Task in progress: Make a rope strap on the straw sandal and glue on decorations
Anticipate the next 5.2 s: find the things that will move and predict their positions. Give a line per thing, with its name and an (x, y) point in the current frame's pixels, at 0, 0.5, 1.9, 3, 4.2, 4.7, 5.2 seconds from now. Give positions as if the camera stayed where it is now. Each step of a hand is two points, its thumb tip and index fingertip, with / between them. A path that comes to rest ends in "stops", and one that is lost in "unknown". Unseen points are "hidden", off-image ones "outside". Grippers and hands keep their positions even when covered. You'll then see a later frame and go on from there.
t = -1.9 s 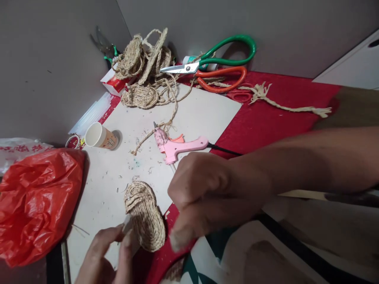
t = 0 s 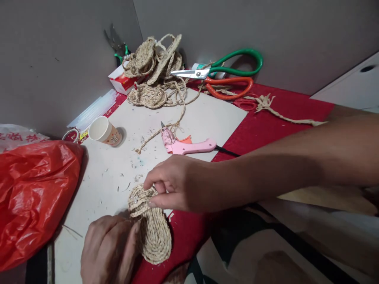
pink hot glue gun: (182, 147) (182, 147) (182, 147) (182, 147) (212, 182) (188, 220) (186, 219)
left hand: (129, 226)/(135, 226) (133, 217)/(135, 217) (135, 229)/(139, 220) (135, 214)/(137, 214) (138, 217)/(138, 212) stops
right hand: (152, 204)/(146, 193) (149, 210)/(148, 203) (151, 211)/(148, 201) (153, 214)/(146, 205) (194, 200)/(175, 186) (194, 227)/(192, 217) (191, 229)/(192, 214)

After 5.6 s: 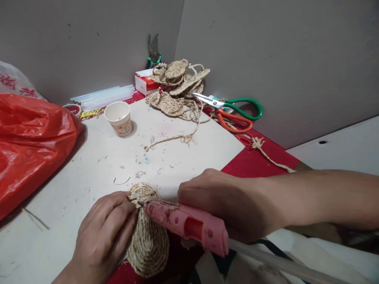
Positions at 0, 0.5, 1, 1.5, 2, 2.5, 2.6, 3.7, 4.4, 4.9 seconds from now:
pink hot glue gun: (187, 223) (187, 225) (187, 226) (209, 223) (183, 152) stops
right hand: (195, 233)/(196, 218) (195, 234)/(198, 221) (195, 232)/(198, 222) (213, 227)/(218, 216) (194, 158)/(188, 148) (105, 160)/(106, 161) (104, 159)/(108, 160) (141, 206)/(142, 212) (138, 199)/(139, 203) (148, 209)/(165, 208)

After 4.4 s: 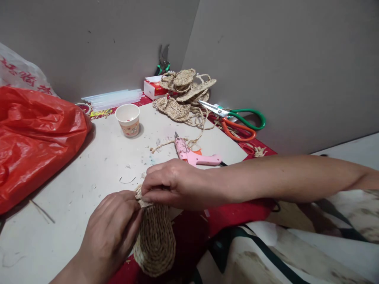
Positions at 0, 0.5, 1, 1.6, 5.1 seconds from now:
right hand: (146, 197)/(146, 201) (156, 207)/(171, 208) (160, 203)/(174, 205) (168, 204)/(166, 197) (190, 186)/(179, 186)

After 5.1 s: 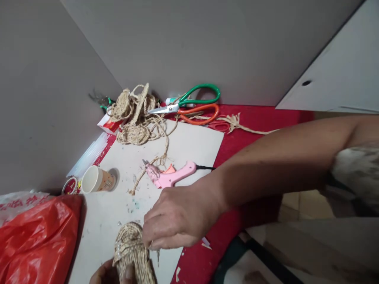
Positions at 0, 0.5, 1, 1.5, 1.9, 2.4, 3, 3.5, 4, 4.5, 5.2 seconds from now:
woven straw sandal: hidden (132, 276) (111, 267) (126, 262) (139, 256) (139, 261) (139, 260) (138, 252) (147, 260) (147, 255) (145, 259)
right hand: (155, 251)/(153, 248) (159, 252)/(163, 250) (158, 263)/(167, 256) (149, 263)/(133, 244) (142, 253)/(130, 234) (144, 256)/(137, 245) (147, 265)/(137, 245) (134, 225)/(122, 219) (137, 221)/(157, 227) (143, 228)/(165, 236) (142, 235)/(160, 245)

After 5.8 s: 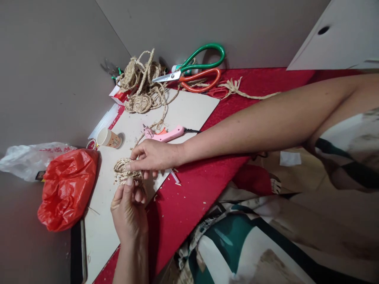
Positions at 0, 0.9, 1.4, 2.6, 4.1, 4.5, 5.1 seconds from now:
woven straw sandal: (130, 175) (139, 178) (142, 178) (139, 184) (142, 186) stops
left hand: (136, 179)/(134, 189) (142, 178)/(144, 179) (144, 178)/(146, 182) (144, 197)/(151, 188) (135, 182)/(134, 177) stops
right hand: (126, 171)/(134, 172) (142, 174)/(142, 178) (147, 172)/(149, 176) (148, 177)/(147, 173) (151, 174)/(150, 174) (150, 175)/(150, 174) (147, 179)/(145, 174)

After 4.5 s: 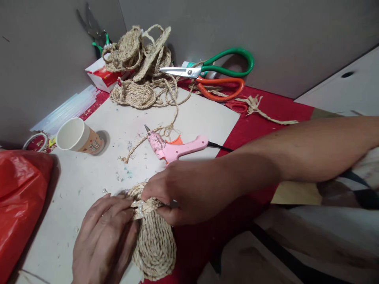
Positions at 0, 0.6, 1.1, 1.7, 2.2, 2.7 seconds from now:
right hand: (164, 210)/(163, 209) (155, 216)/(149, 205) (155, 200)/(150, 203) (156, 208)/(159, 206) (153, 210)/(151, 202) (153, 207)/(154, 200)

